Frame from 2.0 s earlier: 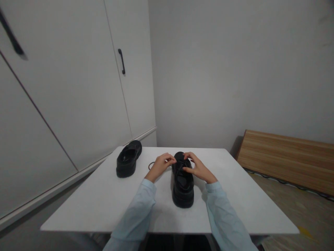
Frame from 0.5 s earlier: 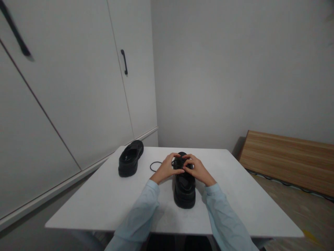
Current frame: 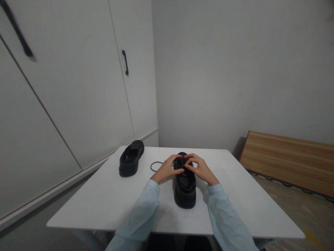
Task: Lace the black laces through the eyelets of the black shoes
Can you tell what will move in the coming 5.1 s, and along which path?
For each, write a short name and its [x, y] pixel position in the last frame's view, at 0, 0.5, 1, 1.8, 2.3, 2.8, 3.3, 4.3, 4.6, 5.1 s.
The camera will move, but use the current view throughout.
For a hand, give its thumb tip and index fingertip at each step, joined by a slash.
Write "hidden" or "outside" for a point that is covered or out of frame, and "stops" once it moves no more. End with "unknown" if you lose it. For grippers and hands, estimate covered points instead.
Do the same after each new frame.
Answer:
left hand: [184, 171]/[183, 157] [183, 170]/[183, 159] [182, 170]/[182, 159] [182, 171]/[182, 159] [181, 171]/[181, 159] [171, 156]/[171, 154] [166, 164]/[167, 163] [172, 154]/[172, 154] [178, 157]/[180, 158] [184, 160]/[185, 159]
right hand: [185, 165]/[185, 167] [193, 155]/[193, 159] [199, 152]/[199, 156] [194, 157]/[196, 162] [193, 160]/[196, 166] [193, 164]/[195, 168] [198, 161]/[197, 163] [194, 155]/[192, 154] [188, 158]/[185, 154] [187, 159]/[184, 160]

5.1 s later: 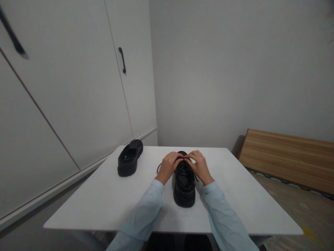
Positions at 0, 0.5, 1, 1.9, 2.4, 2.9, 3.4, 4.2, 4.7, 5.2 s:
left hand: [182, 159]/[183, 158] [184, 161]/[185, 160] [184, 163]/[185, 162] [185, 165]/[187, 165] [186, 164]/[187, 165] [186, 163]/[186, 163] [186, 164]/[186, 164] [174, 150]/[174, 153] [172, 149]/[171, 152] [163, 144]/[163, 147]
right hand: [185, 158]/[183, 158] [192, 155]/[192, 156] [192, 160]/[191, 160] [191, 163]/[193, 165] [193, 164]/[191, 166] [194, 163]/[191, 166] [194, 163]/[191, 165] [189, 159]/[188, 154] [191, 162]/[187, 156] [190, 158]/[192, 159]

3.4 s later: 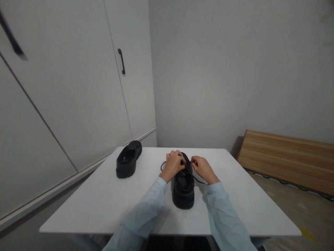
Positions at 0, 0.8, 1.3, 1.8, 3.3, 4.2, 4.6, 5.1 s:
black shoelace: [188, 165] [182, 162] [181, 160] [181, 159] [177, 161] [178, 164] stops
left hand: [186, 165]/[186, 165] [174, 151]/[174, 153] [172, 150]/[171, 153] [163, 145]/[162, 148] [160, 146]/[159, 141] [177, 163]/[177, 163] stops
right hand: [194, 164]/[191, 165] [189, 159]/[188, 155] [191, 163]/[186, 156] [190, 159]/[192, 159] [184, 164]/[184, 165] [184, 162]/[181, 166] stops

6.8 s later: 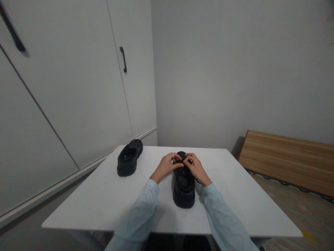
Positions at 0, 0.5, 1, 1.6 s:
black shoelace: [183, 162] [187, 160] [189, 159] [191, 161]
right hand: [184, 161]/[184, 164] [192, 153]/[191, 155] [206, 148]/[205, 150] [222, 148]/[219, 151]

